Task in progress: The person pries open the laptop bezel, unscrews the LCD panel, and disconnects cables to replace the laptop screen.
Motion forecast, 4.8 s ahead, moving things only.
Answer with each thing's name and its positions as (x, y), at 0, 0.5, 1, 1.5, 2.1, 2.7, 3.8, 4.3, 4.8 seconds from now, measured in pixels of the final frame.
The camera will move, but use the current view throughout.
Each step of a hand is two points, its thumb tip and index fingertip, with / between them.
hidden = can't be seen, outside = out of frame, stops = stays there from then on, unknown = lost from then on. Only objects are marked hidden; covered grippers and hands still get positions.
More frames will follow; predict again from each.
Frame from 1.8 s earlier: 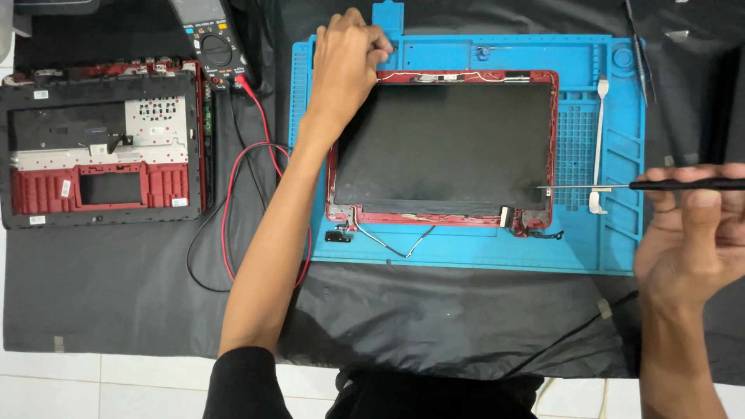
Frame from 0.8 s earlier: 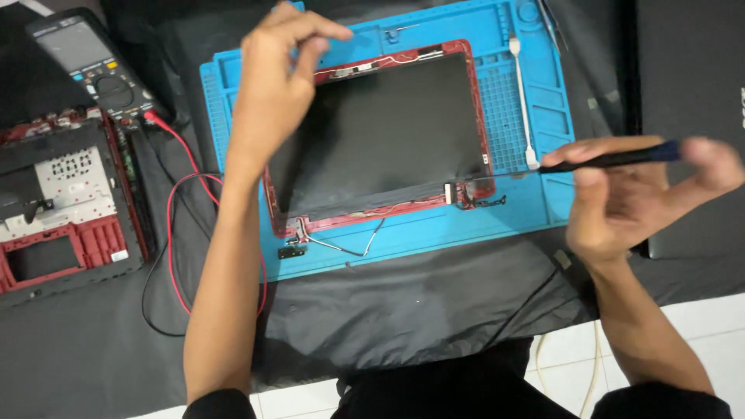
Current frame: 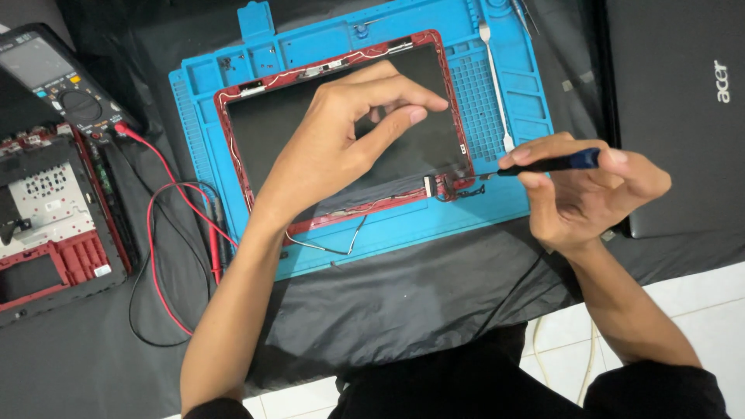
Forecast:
black screwdriver with blue cap: (538, 165) (486, 139) (257, 199) (263, 203) (260, 232) (246, 220) (251, 204) (244, 216) (232, 204)
left hand: (420, 117)/(438, 102) (263, 131)/(276, 123) (252, 203)/(268, 194) (263, 216)/(275, 213) (261, 239)/(279, 218) (276, 241)/(272, 221) (273, 231)/(283, 203) (268, 246)/(273, 220) (283, 240)/(264, 207)
right hand: (529, 164)/(600, 155) (480, 137)/(543, 96) (282, 203)/(266, 166) (282, 208)/(262, 179) (263, 247)/(251, 228) (265, 235)/(244, 214) (251, 226)/(232, 203) (246, 242)/(230, 223) (247, 222)/(227, 203)

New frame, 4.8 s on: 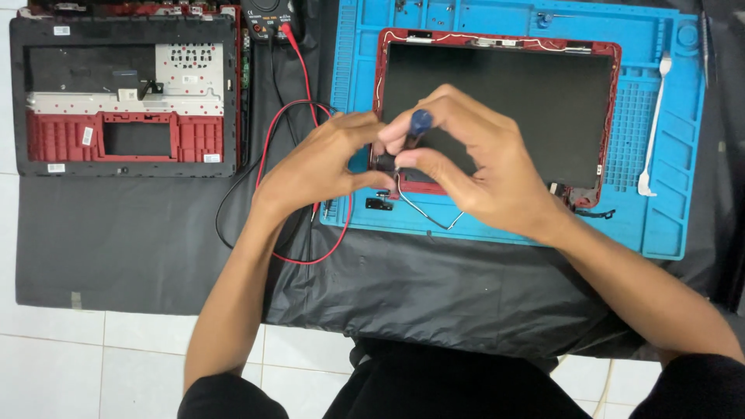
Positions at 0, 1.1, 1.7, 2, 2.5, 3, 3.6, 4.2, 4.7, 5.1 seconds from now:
black screwdriver with blue cap: (412, 136) (694, 51) (694, 147) (695, 149) stops
LCD panel: (495, 116) (495, 116) (495, 116) (495, 116) (489, 118) (485, 138) (472, 128) (457, 123) (461, 118) (455, 115)
red laptop lid: (495, 119) (495, 119) (495, 119) (495, 119) (485, 120) (476, 136) (463, 126) stops
left hand: (394, 192)/(385, 154) (412, 14)/(419, 4) (393, 67)/(381, 62) (371, 135)/(357, 97) (392, 111)/(384, 60) (488, 5)/outside (421, 66)/(422, 47) (413, 101)/(407, 81) (413, 105)/(413, 75) (384, 81)/(378, 68)
right hand: (404, 160)/(397, 134) outside/(683, 5) (694, 95)/(717, 48) (683, 102)/(717, 71) (612, 115)/(659, 77) (567, 231)/(592, 201) (573, 124)/(577, 127) (526, 28)/(510, 46) (533, 21)/(518, 43) (498, 53)/(484, 53)

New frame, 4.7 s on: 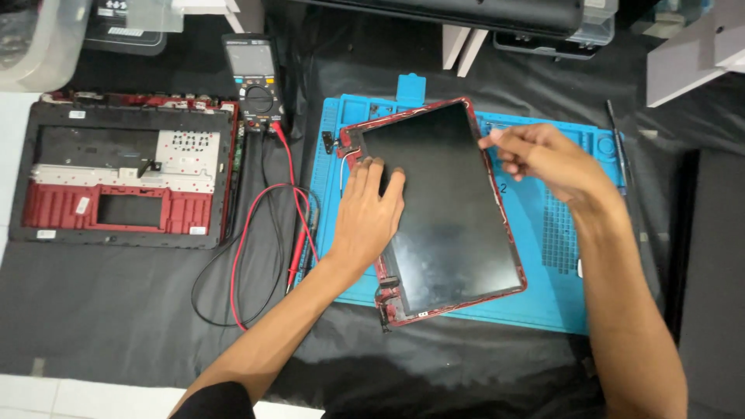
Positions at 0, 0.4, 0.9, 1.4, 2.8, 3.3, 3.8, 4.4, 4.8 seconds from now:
LCD panel: (438, 209) (431, 213) (348, 241) (314, 242) (315, 231) (314, 232) (312, 230) (320, 213) (379, 200)
left hand: (397, 196)/(398, 173) (373, 177)/(369, 168) (349, 184)/(312, 143) (281, 204)/(274, 153) (283, 212)/(275, 167) (283, 211)/(275, 165) (281, 213)/(272, 167) (270, 191)/(263, 154) (286, 206)/(276, 147)
right hand: (494, 139)/(484, 152) (464, 168)/(454, 167) (402, 212)/(385, 208) (402, 200)/(391, 195) (387, 204)/(387, 209) (387, 201)/(389, 208) (393, 200)/(392, 206) (401, 168)/(384, 175) (455, 187)/(436, 156)

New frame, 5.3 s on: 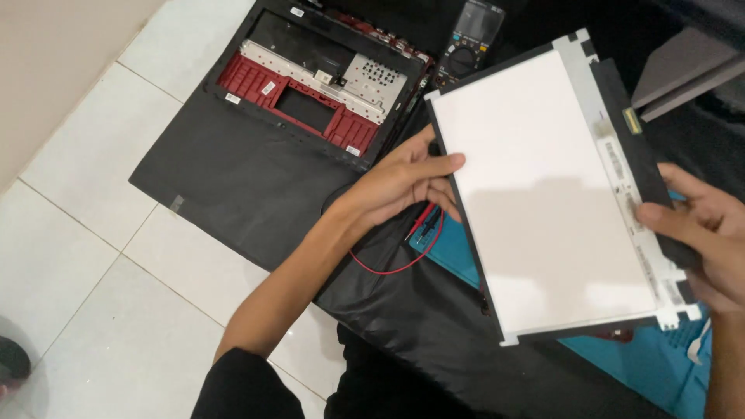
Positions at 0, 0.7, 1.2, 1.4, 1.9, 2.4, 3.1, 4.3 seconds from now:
LCD panel: (556, 196) (479, 211) (438, 187) (416, 157) (457, 265) (366, 160) (333, 71) (328, 68)
left hand: (459, 156)/(470, 122) (341, 168)/(393, 174) (324, 182)/(356, 180) (337, 239)/(347, 203) (336, 350)/(364, 360) (258, 164)/(251, 134) (241, 34)/(237, 34) (243, 37)/(233, 29)
right hand: (639, 211)/(621, 186) (533, 303)/(478, 262) (505, 323)/(509, 243) (518, 296)/(525, 205) (646, 155)/(566, 162) (474, 208)/(463, 167) (375, 128)/(387, 104) (374, 125)/(402, 92)

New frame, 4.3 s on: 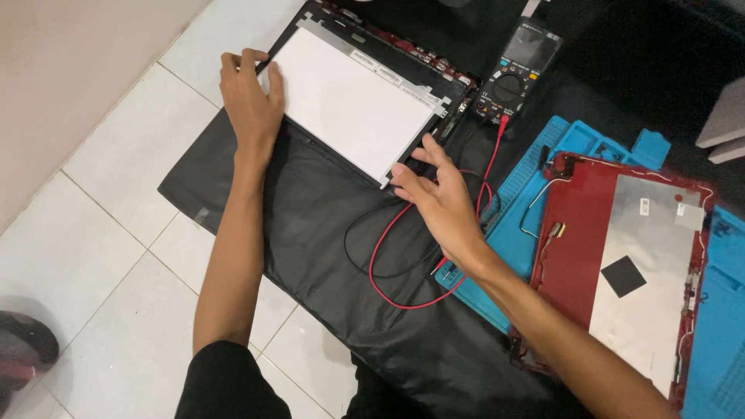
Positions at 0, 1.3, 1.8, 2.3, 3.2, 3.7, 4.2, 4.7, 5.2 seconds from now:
black screwdriver with blue cap: hidden hidden hidden hidden outside outside outside (718, 369) outside
red laptop lid: (617, 277) (617, 277) (617, 277) (617, 277) (617, 277) (614, 276) (622, 284) (609, 275) (593, 341)
left hand: (272, 66)/(263, 58) (275, 63)/(267, 52) (278, 59)/(269, 48) (283, 64)/(277, 55) (568, 210)/(574, 193) (608, 289)/(632, 274) (580, 206)/(599, 188) (554, 181)/(562, 157) (574, 242)/(591, 223)
right hand: (399, 169)/(430, 135) (385, 193)/(402, 151) (388, 188)/(399, 163) (398, 189)/(407, 166) outside outside outside (707, 346)/(696, 334) (707, 417)/(691, 401)

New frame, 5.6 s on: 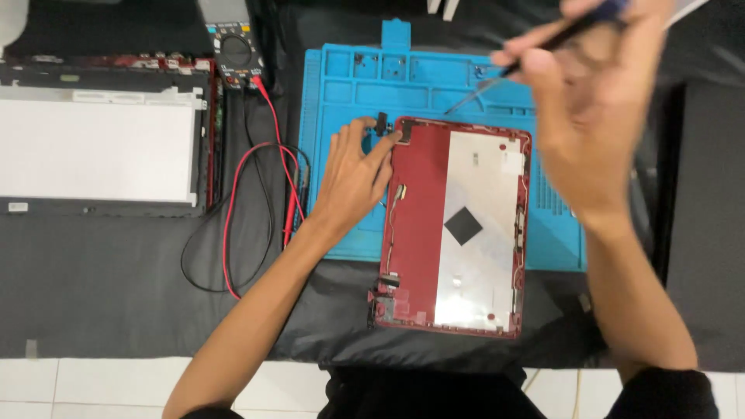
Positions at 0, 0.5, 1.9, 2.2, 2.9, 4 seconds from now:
black screwdriver with blue cap: (538, 51) (462, 54) (477, 93) (501, 114) (403, 222) (378, 232)
red laptop lid: (454, 227) (450, 226) (449, 196) stops
left hand: (386, 160)/(397, 132) (378, 167)/(393, 133) (387, 113)/(408, 89) unknown
right hand: (525, 59)/(572, 30) (465, 62)/(512, 17) (524, 86)/(543, 106) (511, 121)/(548, 112) (408, 227)/(426, 204) (389, 254)/(388, 229)

